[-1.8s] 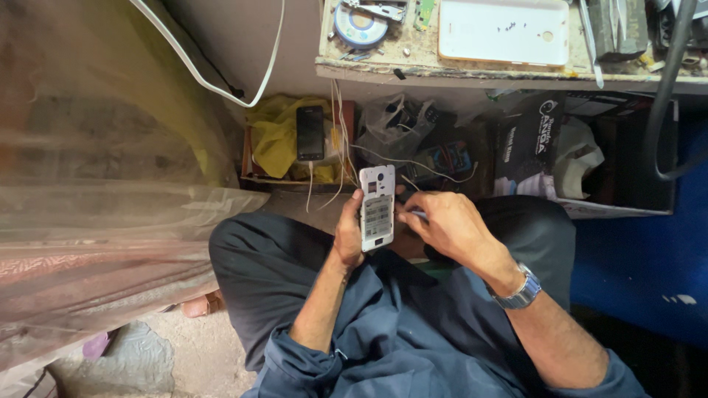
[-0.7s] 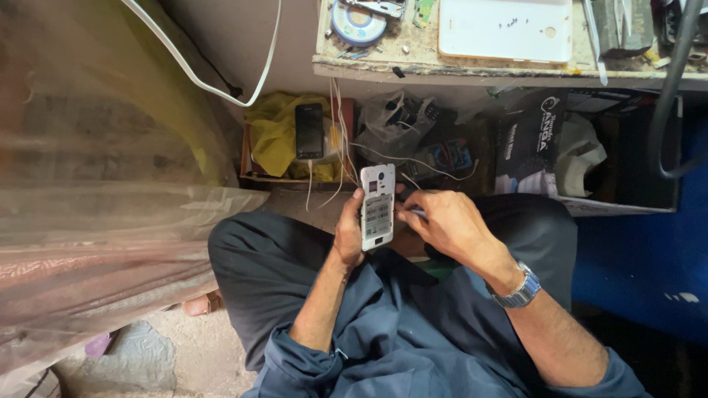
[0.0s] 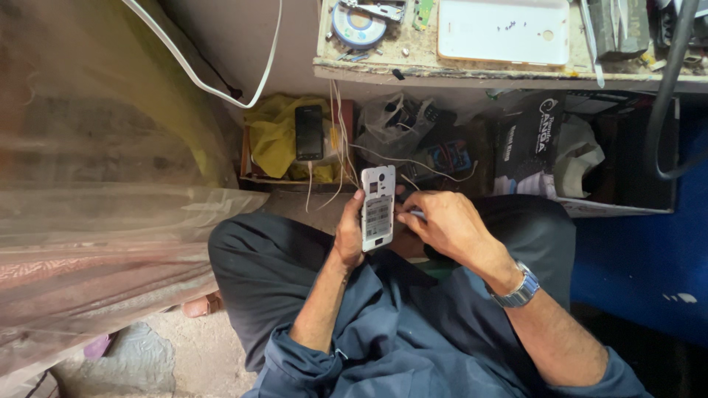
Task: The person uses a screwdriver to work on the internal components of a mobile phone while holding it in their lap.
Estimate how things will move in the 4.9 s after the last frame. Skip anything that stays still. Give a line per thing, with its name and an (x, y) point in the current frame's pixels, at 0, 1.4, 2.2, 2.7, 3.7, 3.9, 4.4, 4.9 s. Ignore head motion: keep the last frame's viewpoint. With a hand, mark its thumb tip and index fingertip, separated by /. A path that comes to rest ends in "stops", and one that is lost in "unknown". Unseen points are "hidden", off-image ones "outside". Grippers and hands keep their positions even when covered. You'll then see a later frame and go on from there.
white smartphone with exposed back: (378, 208) (377, 207) (379, 208) (379, 208) (378, 206) (377, 206) (376, 207) (357, 205)
small pale blue screwdriver: (418, 213) (418, 213) (418, 212) (420, 213) (422, 215) (422, 215) (432, 212) (437, 225)
left hand: (358, 190)/(397, 187) (357, 190)/(398, 188) (359, 190)/(399, 188) (358, 189)/(399, 188) (355, 189)/(398, 187) (355, 189)/(399, 187) (351, 187)/(400, 186) (321, 188)/(370, 173)
right hand: (400, 218)/(408, 212) (401, 215)/(409, 211) (401, 213)/(408, 209) (401, 215)/(409, 210) (405, 218)/(412, 205) (407, 221)/(410, 205) (417, 219)/(423, 203) (426, 231)/(425, 212)

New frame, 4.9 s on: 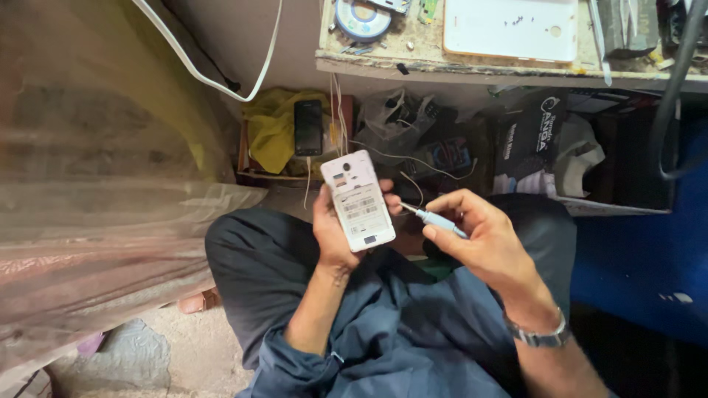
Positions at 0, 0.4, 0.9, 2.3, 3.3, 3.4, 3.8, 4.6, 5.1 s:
white smartphone with exposed back: (358, 201) (338, 203) (385, 150) (375, 155) (376, 156) (375, 158) stops
small pale blue screwdriver: (440, 222) (434, 219) (495, 203) (475, 176) (477, 164) (467, 167) (464, 165) (458, 160) (510, 137)
left hand: (322, 183)/(372, 169) (290, 189)/(352, 173) (332, 133)/(404, 99) (321, 147)/(403, 135) (328, 151)/(403, 139) (326, 152)/(402, 139) (325, 152)/(400, 139) (325, 148)/(407, 141) (318, 145)/(402, 133)
right hand: (429, 228)/(428, 209) (421, 226)/(429, 207) (482, 210)/(498, 190) (465, 184)/(477, 161) (460, 177)/(461, 148) (459, 176)/(458, 150) (458, 175)/(455, 150) (461, 170)/(454, 157) (503, 150)/(509, 127)

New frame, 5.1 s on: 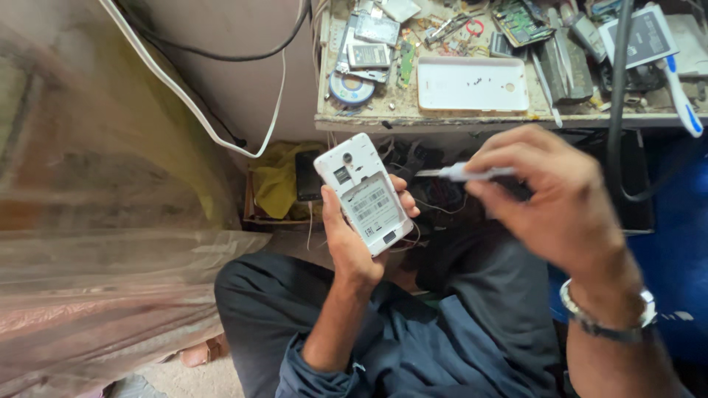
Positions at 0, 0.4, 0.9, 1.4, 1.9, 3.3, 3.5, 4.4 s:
white smartphone with exposed back: (364, 195) (405, 99) (468, 35) (407, 78) (351, 170) (362, 192) stops
small pale blue screwdriver: (476, 172) (549, 69) (537, 60) (553, 203) hidden (441, 234) (424, 242) (403, 253)
left hand: (319, 187)/(390, 173) (428, 113)/(446, 80) (475, 46)/(486, 63) (423, 97)/(439, 62) (365, 188)/(384, 145) (330, 173)/(397, 160) (327, 177)/(385, 154) (327, 177)/(368, 153)
right hand: (472, 183)/(473, 164) (539, 77)/(548, 62) (526, 69)/(537, 52) (541, 192)/(553, 166) (497, 259)/(505, 238) (445, 245)/(451, 224) (428, 250)/(431, 231) (417, 267)/(398, 252)

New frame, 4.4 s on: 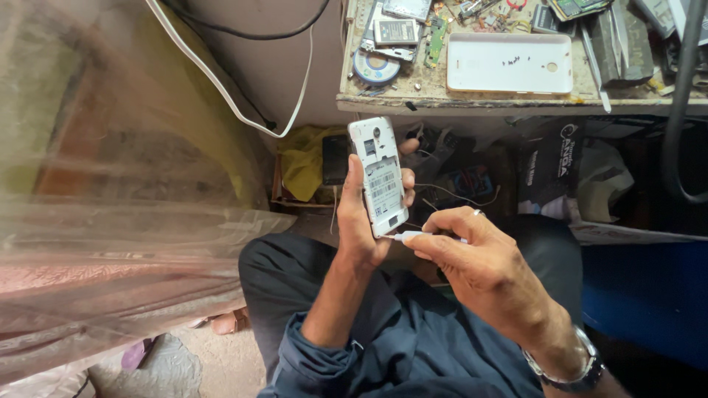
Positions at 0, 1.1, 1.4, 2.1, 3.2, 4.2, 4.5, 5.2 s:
white smartphone with exposed back: (378, 177) (376, 178) (381, 176) (389, 173) (392, 176) (392, 182) stops
small pale blue screwdriver: (416, 238) (425, 227) (424, 229) (433, 222) (422, 224) (576, 63) (568, 51) (549, 44)
left hand: (346, 159)/(389, 137) (341, 162)/(384, 154) (345, 161)/(387, 148) (362, 158)/(394, 146) (364, 160)/(396, 144) (362, 165)/(400, 145) (364, 167)/(398, 146) (365, 167)/(402, 149)
right hand: (431, 253)/(411, 237) (416, 242)/(411, 217) (423, 240)/(414, 219) (426, 233)/(421, 210) (431, 235)/(423, 222) (572, 73)/(570, 53) (557, 62)/(560, 56) (534, 54)/(532, 34)

